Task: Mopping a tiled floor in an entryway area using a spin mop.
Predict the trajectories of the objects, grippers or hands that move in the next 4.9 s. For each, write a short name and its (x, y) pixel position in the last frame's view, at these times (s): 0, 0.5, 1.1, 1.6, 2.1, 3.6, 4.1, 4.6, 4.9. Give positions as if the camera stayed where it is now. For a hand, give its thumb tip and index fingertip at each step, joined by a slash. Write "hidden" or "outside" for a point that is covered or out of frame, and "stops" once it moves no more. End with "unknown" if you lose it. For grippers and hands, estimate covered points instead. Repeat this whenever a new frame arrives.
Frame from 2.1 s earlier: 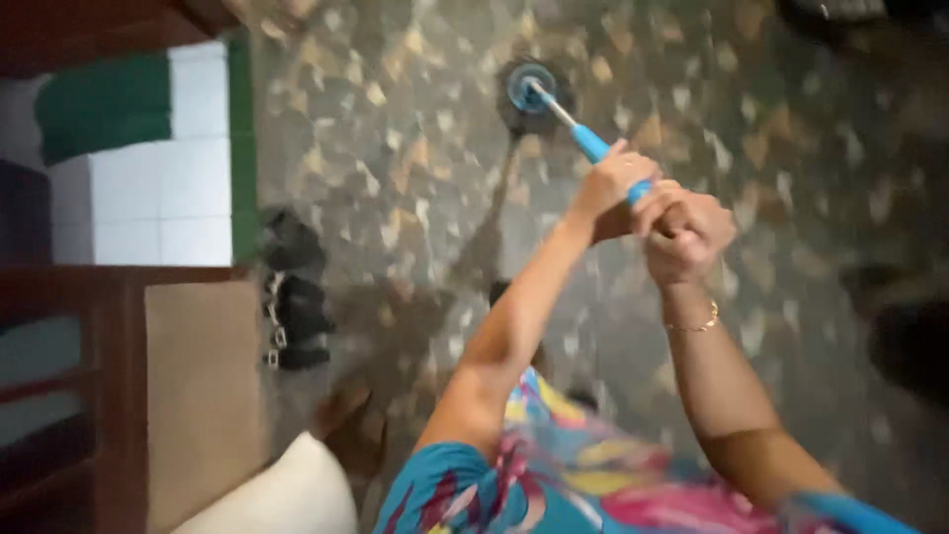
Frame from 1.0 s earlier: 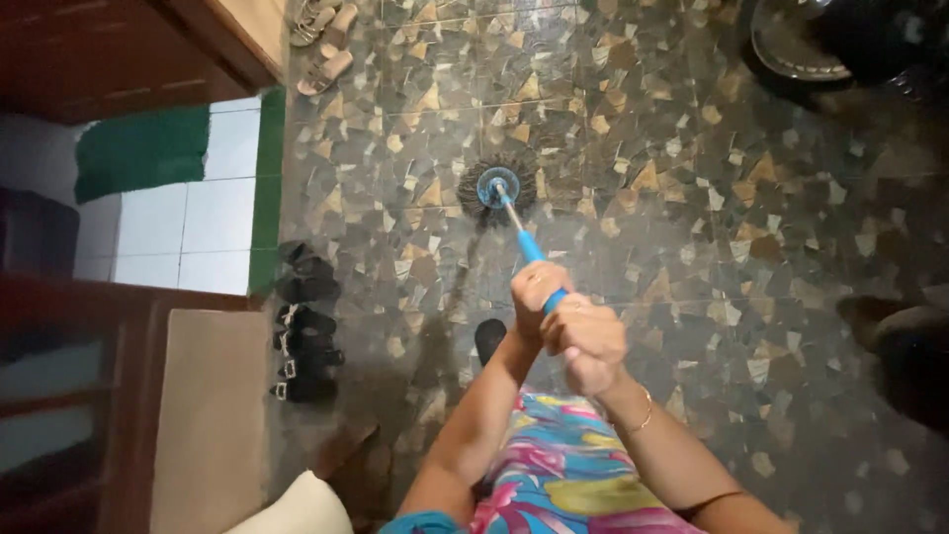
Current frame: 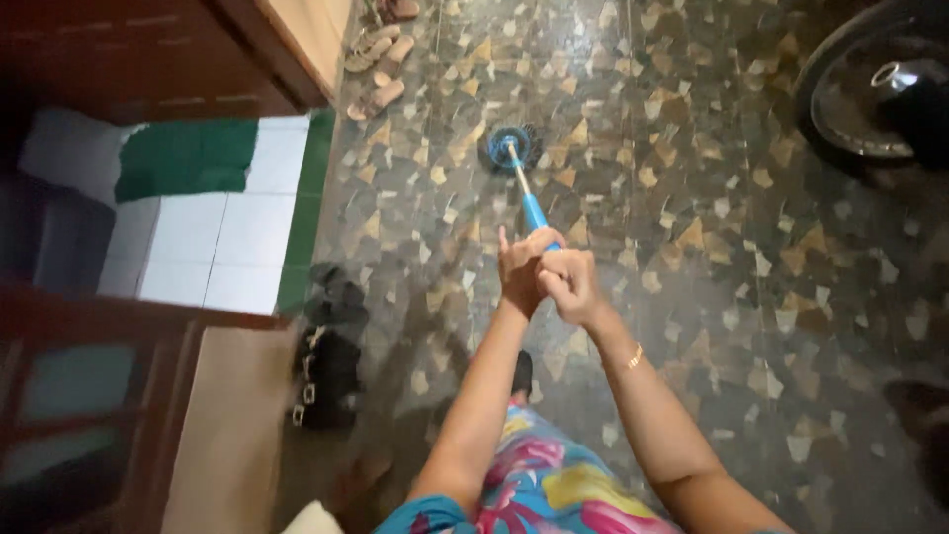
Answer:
spin mop with blue handle: (526, 193) (507, 282) (487, 108) (445, 255) (431, 142) (381, 156) (394, 298) (349, 193) (330, 178)
left hand: (569, 255)/(561, 247) (569, 341)/(561, 338) (526, 170)/(522, 167) (505, 321)/(501, 323) (479, 197)/(477, 194) (426, 183)/(420, 184) (484, 309)/(480, 321) (409, 237)/(402, 235) (398, 219)/(393, 221)
right hand: (545, 272)/(555, 284) (553, 410)/(560, 412) (506, 162)/(505, 181) (488, 375)/(495, 378) (462, 224)/(471, 227) (401, 202)/(410, 212) (461, 400)/(478, 408) (395, 276)/(404, 281) (386, 219)/(392, 238)

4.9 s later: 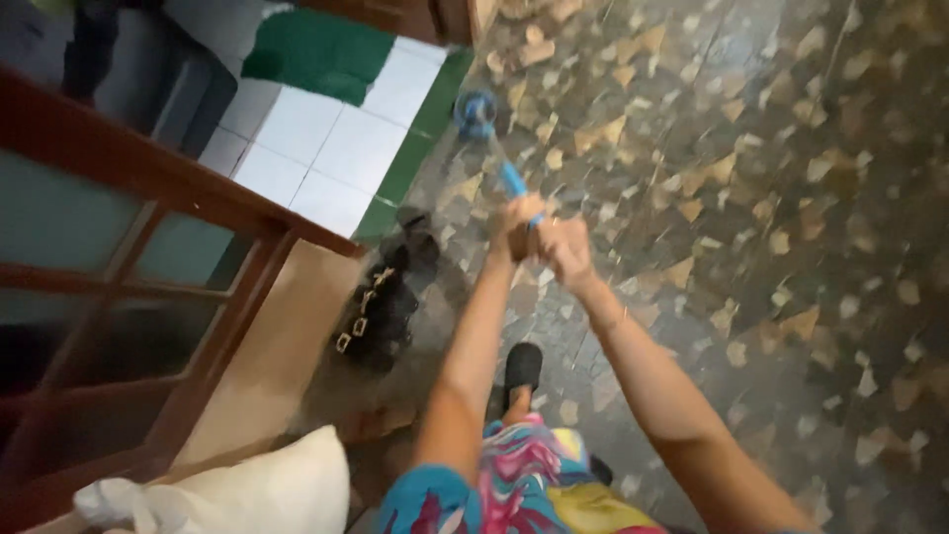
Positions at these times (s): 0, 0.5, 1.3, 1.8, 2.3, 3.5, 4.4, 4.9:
spin mop with blue handle: (504, 163) (540, 340) (577, 222) (580, 483) (662, 352) outside outside outside
left hand: (549, 225)/(540, 224) (619, 371)/(605, 369) (586, 278)/(592, 264) outside (657, 436)/(659, 425) outside outside outside
right hand: (553, 232)/(548, 251) (643, 467)/(642, 472) (569, 305)/(576, 312) outside (640, 455)/(640, 458) outside outside outside

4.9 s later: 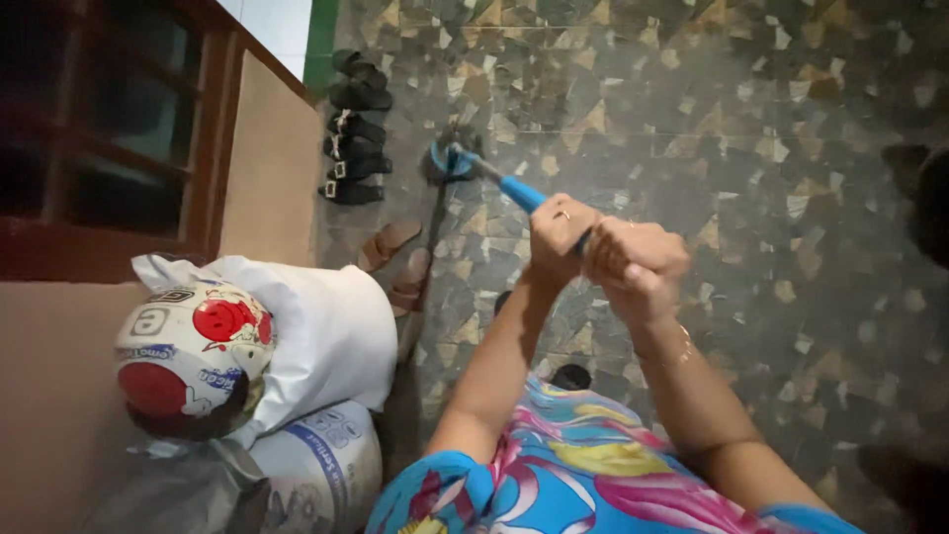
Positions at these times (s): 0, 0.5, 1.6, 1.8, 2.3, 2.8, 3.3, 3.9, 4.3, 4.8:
spin mop with blue handle: (501, 179) (439, 99) (459, 305) (493, 236) (504, 94) (474, 229) (457, 215) (442, 8) outside (390, 13)
left hand: (606, 224)/(593, 226) (515, 161)/(510, 150) (537, 326)/(522, 321) (537, 262)/(527, 258) (521, 161)/(521, 157) (544, 302)/(533, 290) (518, 265)/(513, 265) (487, 75)/(493, 76) (470, 49)/(470, 52) (460, 98)/(453, 97)
right hand: (626, 269)/(625, 283) (506, 170)/(503, 185) (522, 392)/(532, 409) (504, 341)/(519, 348) (496, 162)/(499, 177) (527, 322)/(533, 341) (494, 314)/(495, 323) (475, 73)/(468, 86) (449, 26)/(458, 55) (430, 87)/(441, 105)

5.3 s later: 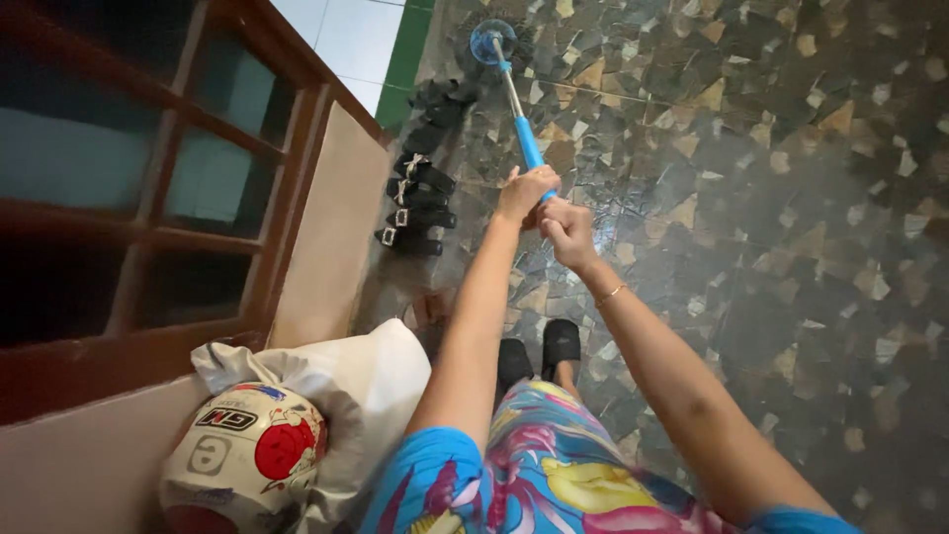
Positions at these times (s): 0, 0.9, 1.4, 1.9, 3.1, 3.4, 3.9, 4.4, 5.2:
spin mop with blue handle: (520, 119) (571, 222) (596, 183) (756, 527) (912, 384) outside outside outside outside
left hand: (552, 189)/(554, 187) (630, 301)/(616, 296) (598, 244)/(598, 238) outside (847, 452)/(864, 430) outside outside outside outside
right hand: (545, 224)/(549, 235) (590, 344)/(602, 364) (568, 280)/(576, 289) outside (852, 490)/(844, 495) outside outside outside outside

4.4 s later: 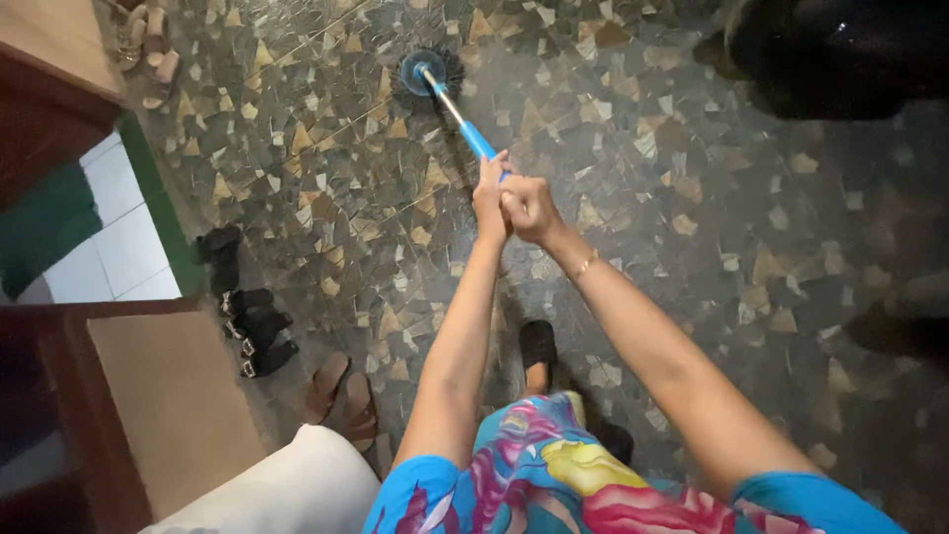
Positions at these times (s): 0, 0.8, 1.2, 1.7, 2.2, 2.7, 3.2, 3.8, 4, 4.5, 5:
spin mop with blue handle: (464, 126) (611, 249) (541, 44) (589, 112) (738, 295) (687, 105) (687, 104) (801, 293) (769, 184) (788, 105) (929, 397)
left hand: (512, 174)/(506, 148) (691, 327)/(675, 323) (590, 104)/(586, 83) (629, 189)/(623, 164) (804, 382)/(797, 373) (741, 175)/(732, 166) (713, 180)/(705, 150) (823, 394)/(805, 389) (771, 277)/(767, 269) (801, 198)/(797, 157) (911, 484)/(923, 468)
right hand: (505, 191)/(512, 201) (716, 411)/(713, 400) (598, 102)/(597, 123) (630, 193)/(624, 210) (830, 460)/(811, 459) (760, 197)/(762, 213) (735, 182)/(723, 203) (873, 479)/(856, 472) (809, 320)/(798, 325) (815, 200)/(802, 213) outside

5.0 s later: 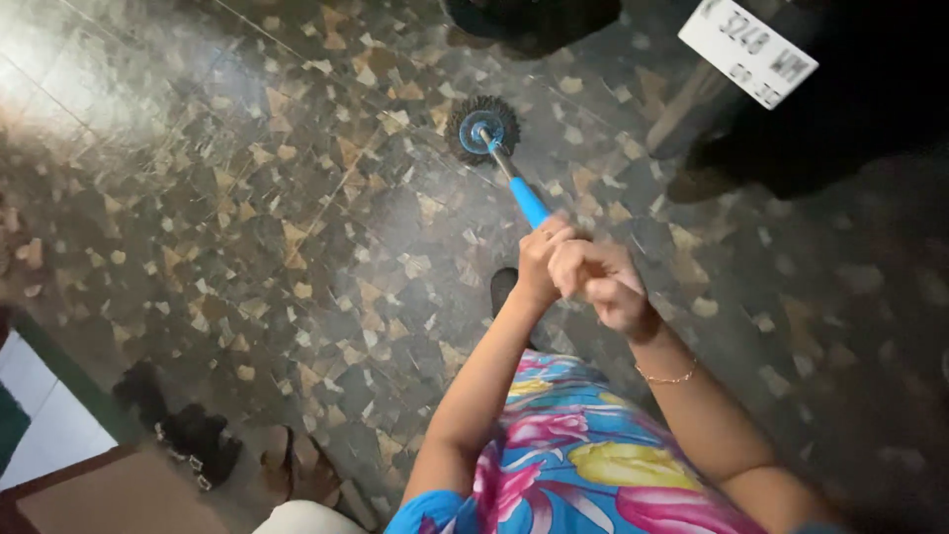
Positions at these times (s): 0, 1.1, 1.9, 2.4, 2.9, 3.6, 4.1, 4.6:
spin mop with blue handle: (515, 179) (530, 116) (615, 239) (594, 134) (655, 364) (653, 139) (666, 232) (730, 450)
left hand: (585, 253)/(584, 236) (588, 193)/(582, 177) (664, 308)/(648, 307) (610, 206)/(608, 183) (683, 441)/(681, 431) (666, 220)/(666, 199) (672, 321)/(671, 291) (743, 516)/(732, 513)
right hand: (579, 285)/(577, 293) (602, 175)/(591, 212) (675, 364)/(670, 368) (593, 221)/(602, 231) (648, 487)/(672, 514) (647, 221)/(660, 235) (661, 327)/(673, 347) outside

